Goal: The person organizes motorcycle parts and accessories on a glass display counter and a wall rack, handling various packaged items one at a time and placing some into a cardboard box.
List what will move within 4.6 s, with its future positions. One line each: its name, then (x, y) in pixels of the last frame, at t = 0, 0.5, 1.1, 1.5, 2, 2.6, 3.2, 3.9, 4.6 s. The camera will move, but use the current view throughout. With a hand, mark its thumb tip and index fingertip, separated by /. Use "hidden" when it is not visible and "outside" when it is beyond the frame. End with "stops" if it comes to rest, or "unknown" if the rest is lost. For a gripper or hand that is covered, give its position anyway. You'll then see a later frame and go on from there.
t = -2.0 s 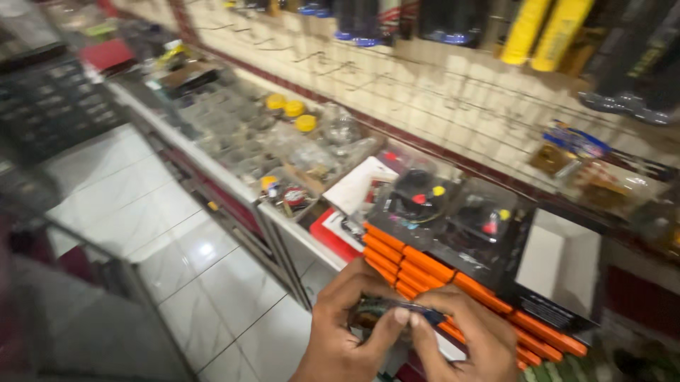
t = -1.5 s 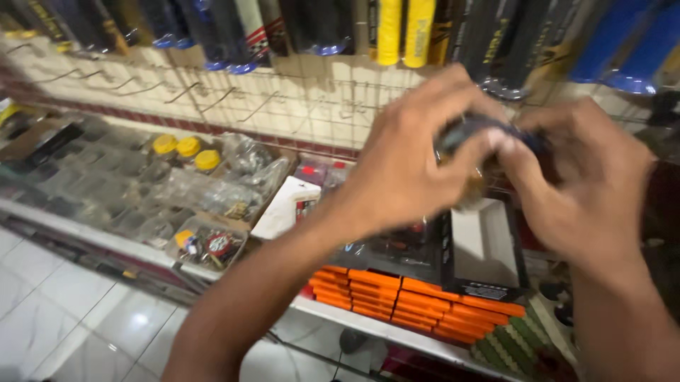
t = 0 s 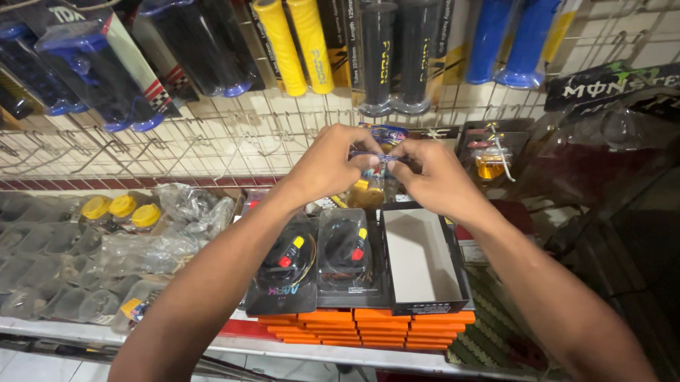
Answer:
gold part in clear packet with blue header: (371, 181) (374, 180) (377, 173) (381, 161) (386, 153) (368, 155) hidden hidden hidden
left hand: (377, 161)/(377, 152) (374, 157)/(377, 154) (376, 152)/(379, 147) (372, 149)/(369, 143) (369, 153)/(371, 128) (346, 152)/(348, 108) outside/(166, 377) outside unknown
right hand: (391, 164)/(392, 164) (393, 160)/(391, 156) (393, 151)/(393, 148) (400, 155)/(395, 143) (402, 156)/(398, 129) (389, 156)/(387, 129) outside/(235, 368) outside unknown

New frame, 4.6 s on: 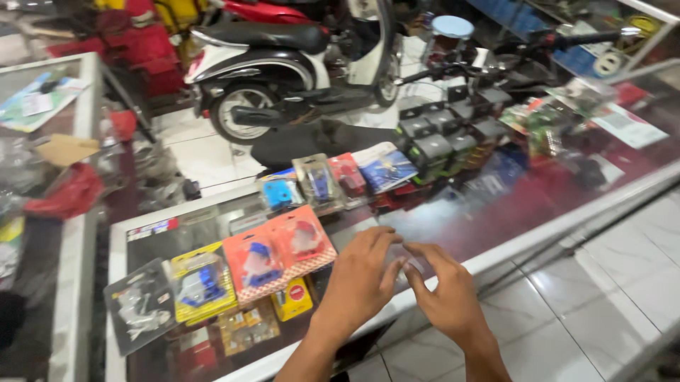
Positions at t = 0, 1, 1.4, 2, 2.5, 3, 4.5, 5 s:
blue block part in clear packet with blue-orange header: (279, 192) (270, 183) (266, 162) (393, 244) (524, 345) outside hidden hidden
left hand: (399, 263)/(397, 239) (274, 193)/(262, 196) (267, 168)/(240, 168) (394, 266)/(385, 231) (530, 337)/(522, 331) outside unknown
right hand: (406, 265)/(408, 243) (274, 190)/(279, 174) (274, 171)/(280, 150) (406, 232)/(407, 230) (544, 344)/(544, 345) outside unknown

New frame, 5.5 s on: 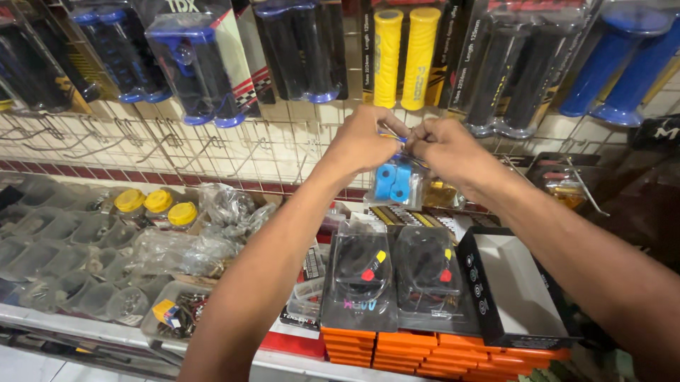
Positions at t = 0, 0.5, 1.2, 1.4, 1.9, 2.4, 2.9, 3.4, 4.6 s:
blue block part in clear packet with blue-orange header: (393, 174) (393, 176) (398, 178) (398, 176) (404, 175) (406, 167) (377, 157) stops
left hand: (391, 146)/(401, 136) (389, 148)/(397, 141) (390, 161)/(400, 145) (392, 158)/(399, 145) (397, 151)/(398, 148) (385, 169)/(387, 157) (362, 251)/(339, 222) outside unknown
right hand: (410, 147)/(408, 152) (412, 169)/(410, 153) (432, 191)/(418, 183) (430, 207)/(418, 197) (422, 208)/(418, 194) (428, 211)/(411, 182) (427, 326)/(399, 277) outside unknown

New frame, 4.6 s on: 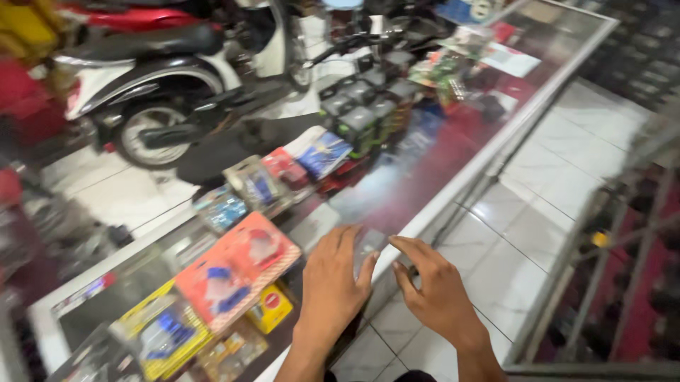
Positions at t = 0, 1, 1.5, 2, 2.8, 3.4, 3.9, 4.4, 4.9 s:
pair of blue parts in clear packet with star header: (221, 209) (213, 220) (189, 208) (257, 210) (498, 294) (659, 349) outside outside hidden
left hand: (374, 257)/(359, 229) (208, 217)/(211, 226) (186, 205)/(178, 206) (251, 217)/(238, 202) (461, 280)/(468, 280) (603, 317)/(605, 324) outside outside unknown
right hand: (394, 267)/(392, 241) (224, 213)/(224, 209) (205, 197)/(199, 188) (281, 186)/(271, 183) (514, 297)/(512, 298) (671, 354)/(669, 349) outside outside unknown

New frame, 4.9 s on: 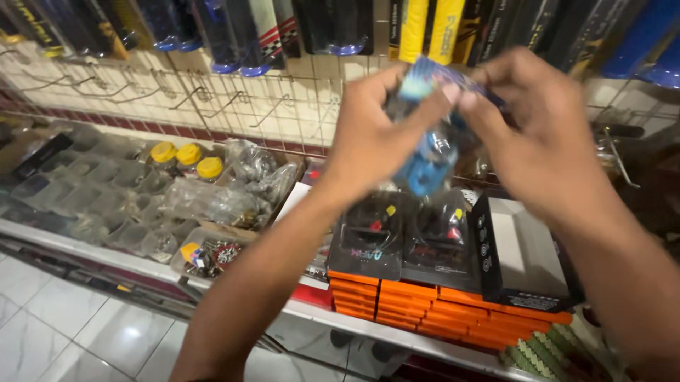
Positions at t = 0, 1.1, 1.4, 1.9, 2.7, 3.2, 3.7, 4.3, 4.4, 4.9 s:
pair of blue parts in clear packet with star header: (430, 132) (385, 137) (384, 140) (386, 140) (407, 137) (413, 130) (413, 134) (405, 125) stops
left hand: (449, 95)/(444, 93) (400, 99)/(397, 93) (397, 102)/(400, 101) (398, 103)/(400, 103) (402, 119)/(403, 103) (401, 127)/(407, 102) (402, 129)/(412, 99) (388, 127)/(396, 93) (382, 131)/(385, 100) (276, 253)/(262, 226)
right hand: (462, 103)/(467, 97) (413, 99)/(413, 103) (410, 101)/(409, 106) (409, 102)/(404, 106) (422, 109)/(424, 109) (433, 139)/(435, 116) (437, 139)/(436, 106) (448, 153)/(440, 119) (441, 184)/(440, 149) (312, 306)/(297, 267)

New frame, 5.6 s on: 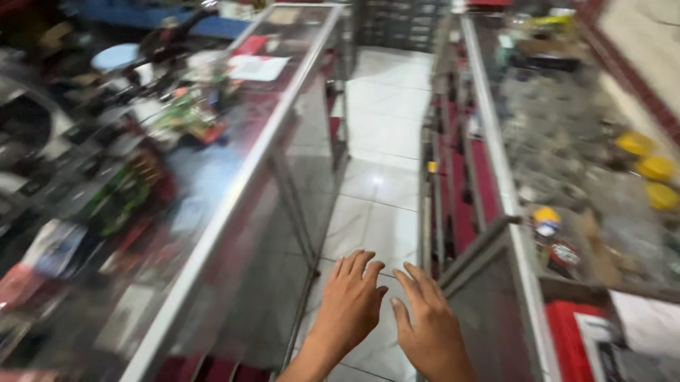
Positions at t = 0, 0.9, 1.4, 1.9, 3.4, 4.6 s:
dark blister card with blue part: hidden outside outside outside (92, 312) (487, 271)
left hand: (383, 290)/(380, 266) (74, 339)/(48, 318) outside (7, 320)/outside (135, 336)/(133, 291) (457, 296)/(465, 295)
right hand: (395, 301)/(397, 272) (110, 323)/(105, 295) (4, 315)/outside outside (116, 265)/(107, 251) (533, 256)/(537, 248)

